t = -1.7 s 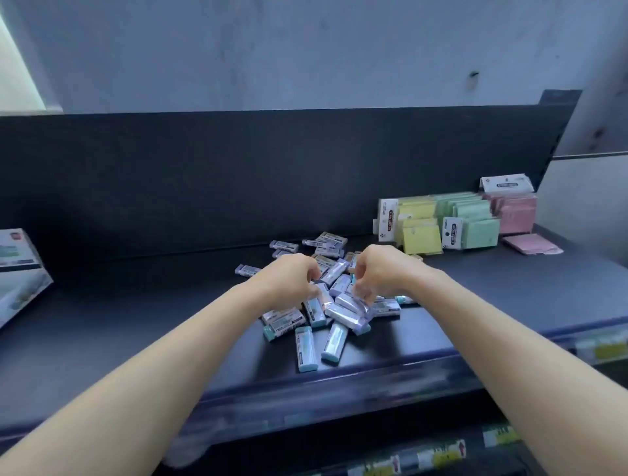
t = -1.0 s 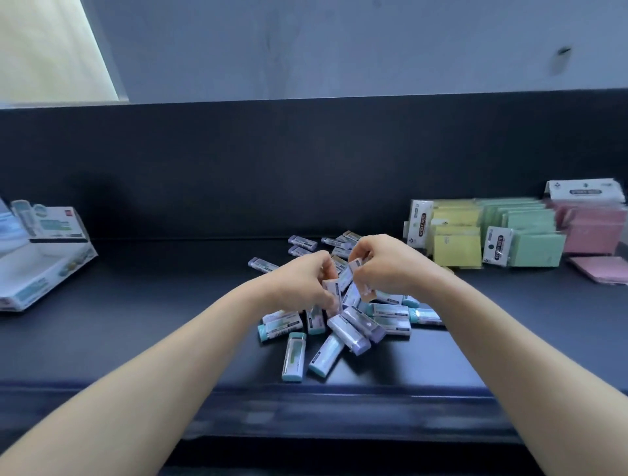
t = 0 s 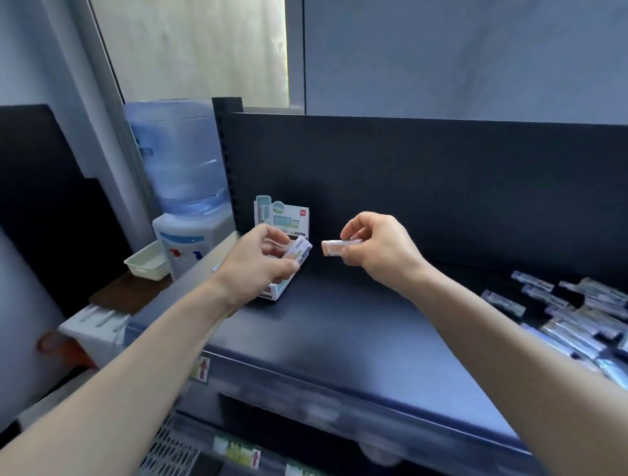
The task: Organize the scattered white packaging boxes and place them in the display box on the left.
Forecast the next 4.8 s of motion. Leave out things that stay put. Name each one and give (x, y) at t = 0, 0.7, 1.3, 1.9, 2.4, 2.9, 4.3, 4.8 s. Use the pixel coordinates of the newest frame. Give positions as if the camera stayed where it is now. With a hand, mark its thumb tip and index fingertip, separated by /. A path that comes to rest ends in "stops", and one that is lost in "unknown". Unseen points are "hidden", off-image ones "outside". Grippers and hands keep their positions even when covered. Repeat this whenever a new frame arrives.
orange-ended eraser in white sleeve: (297, 249) (260, 243) (264, 264) (266, 263) (262, 257) hidden hidden hidden
orange-ended eraser in white sleeve: (339, 247) (295, 227) (273, 241) (268, 252) (266, 249) hidden hidden hidden
orange-ended eraser in white sleeve: hidden hidden hidden hidden hidden hidden (576, 347) (595, 357)
orange-ended eraser in white sleeve: hidden hidden hidden hidden hidden hidden (572, 331) (590, 335)
left hand: (296, 267)/(291, 246) (263, 246)/(258, 238) (261, 254)/(255, 250) (247, 253)/(251, 251) (246, 243)/(249, 242) (322, 225)/(323, 230) (586, 347)/(540, 332) (579, 351)/(572, 334)
right hand: (334, 249)/(341, 242) (308, 231)/(300, 221) (278, 237)/(278, 232) (284, 246)/(281, 242) (284, 241)/(279, 235) (354, 221)/(354, 222) (579, 333)/(600, 343) (591, 333)/(599, 336)

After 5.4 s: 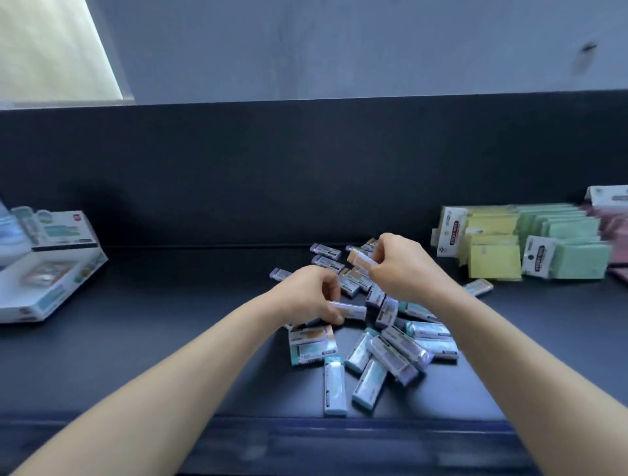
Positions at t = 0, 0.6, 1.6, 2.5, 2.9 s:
orange-ended eraser in white sleeve: (348, 311) (167, 261) outside (23, 295) (21, 297)
orange-ended eraser in white sleeve: (362, 260) (196, 232) (24, 245) (21, 267) (23, 267)
left hand: (341, 322)/(332, 304) (170, 269)/(165, 264) outside (15, 292)/(10, 271) (1, 267)/outside
right hand: (373, 264)/(376, 263) (206, 230)/(202, 229) (24, 241)/(29, 242) (42, 270)/(31, 276) (44, 260)/(34, 263)

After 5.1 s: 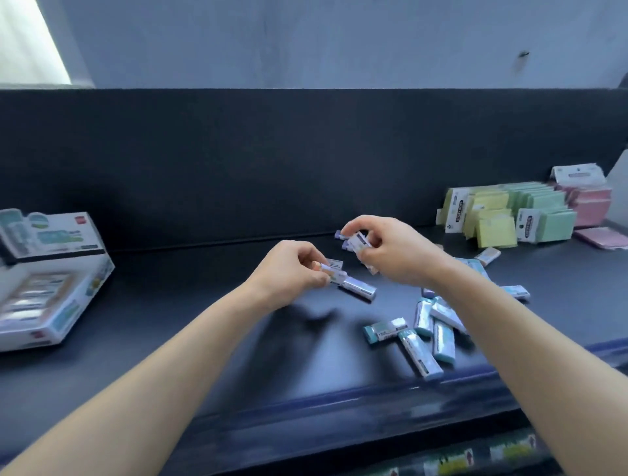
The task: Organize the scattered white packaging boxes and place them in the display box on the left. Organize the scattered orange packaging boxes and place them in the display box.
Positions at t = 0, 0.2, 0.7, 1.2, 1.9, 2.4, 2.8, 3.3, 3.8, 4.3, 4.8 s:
orange-ended eraser in white sleeve: (331, 272) (310, 266) (179, 295) outside (21, 321) (14, 319) stops
orange-ended eraser in white sleeve: (361, 248) (335, 244) (202, 252) (7, 269) outside outside outside outside (3, 329) stops
left hand: (326, 278)/(330, 273) (307, 272)/(307, 266) (180, 294)/(172, 290) outside (3, 316)/outside outside outside outside outside (221, 261)/(231, 259) (389, 264)/(392, 263)
right hand: (361, 247)/(339, 237) (338, 235)/(330, 229) (225, 250)/(210, 247) (46, 270)/(27, 262) (12, 290)/(24, 277) outside (7, 324)/outside (23, 317)/(19, 313) (45, 270)/(34, 278) (275, 262)/(264, 267) (464, 262)/(451, 260)

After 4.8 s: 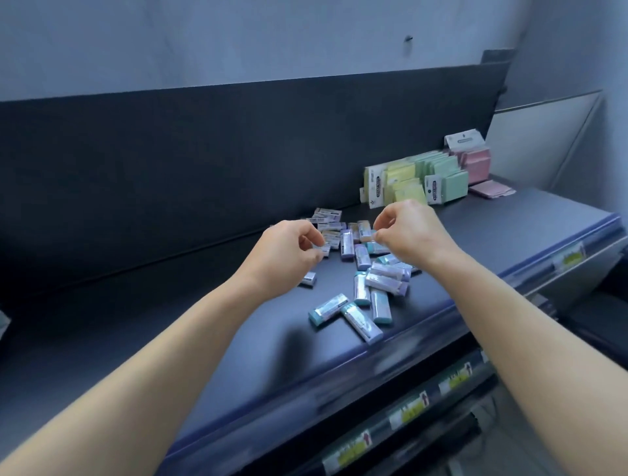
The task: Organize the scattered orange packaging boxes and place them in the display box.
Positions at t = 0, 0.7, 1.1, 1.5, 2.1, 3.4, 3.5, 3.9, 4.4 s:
orange-ended eraser in white sleeve: hidden (324, 242) (328, 241) (336, 241) (290, 221) outside outside outside outside
orange-ended eraser in white sleeve: hidden (364, 229) (364, 230) (360, 227) (314, 204) outside outside outside outside
left hand: (319, 247)/(322, 245) (312, 227)/(309, 232) (323, 239)/(314, 239) (333, 246)/(325, 240) (289, 227)/(287, 220) outside outside outside outside
right hand: (384, 231)/(374, 232) (365, 219)/(370, 217) (362, 226)/(366, 221) (362, 226)/(367, 222) (313, 200)/(306, 195) outside outside outside outside

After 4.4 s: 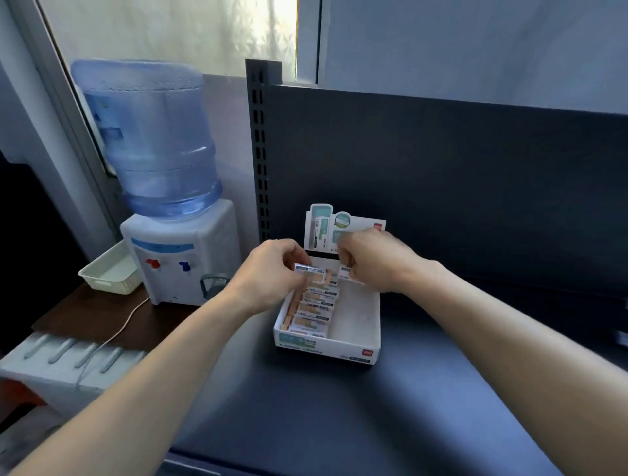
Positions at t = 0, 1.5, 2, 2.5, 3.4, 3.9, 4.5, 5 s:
orange-ended eraser in white sleeve: (313, 272) (359, 291) (359, 294) (360, 296) hidden hidden hidden hidden
orange-ended eraser in white sleeve: (350, 275) (360, 279) (361, 280) (364, 283) hidden hidden hidden hidden
left hand: (311, 277)/(310, 268) (350, 299)/(345, 274) (337, 294)/(343, 287) (338, 291)/(342, 287) outside outside outside outside
right hand: (357, 259)/(345, 260) (385, 248)/(382, 255) (379, 279)/(378, 273) (386, 282)/(388, 276) outside outside outside outside

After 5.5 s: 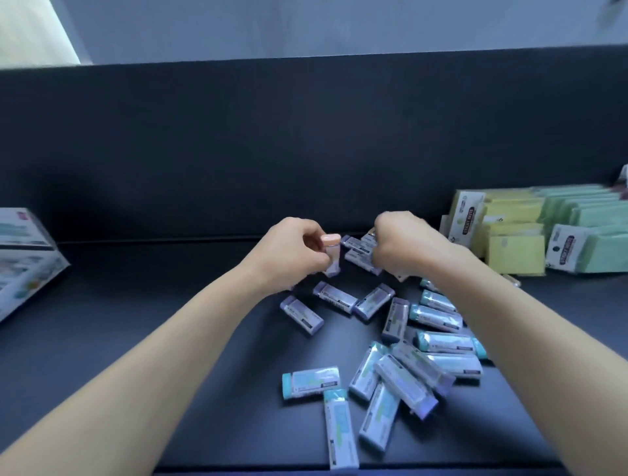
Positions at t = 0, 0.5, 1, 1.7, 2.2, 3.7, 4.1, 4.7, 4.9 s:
orange-ended eraser in white sleeve: (331, 253) (141, 245) (2, 260) outside outside outside outside outside outside
orange-ended eraser in white sleeve: (397, 273) (206, 244) (55, 229) outside (0, 264) (2, 289) outside outside outside
left hand: (326, 257)/(325, 258) (146, 260)/(145, 255) (16, 266)/(13, 260) outside outside outside outside outside outside
right hand: (388, 254)/(391, 255) (200, 221)/(190, 221) (61, 228)/(51, 220) outside outside/(2, 253) (12, 270)/(16, 271) outside/(4, 289) outside outside

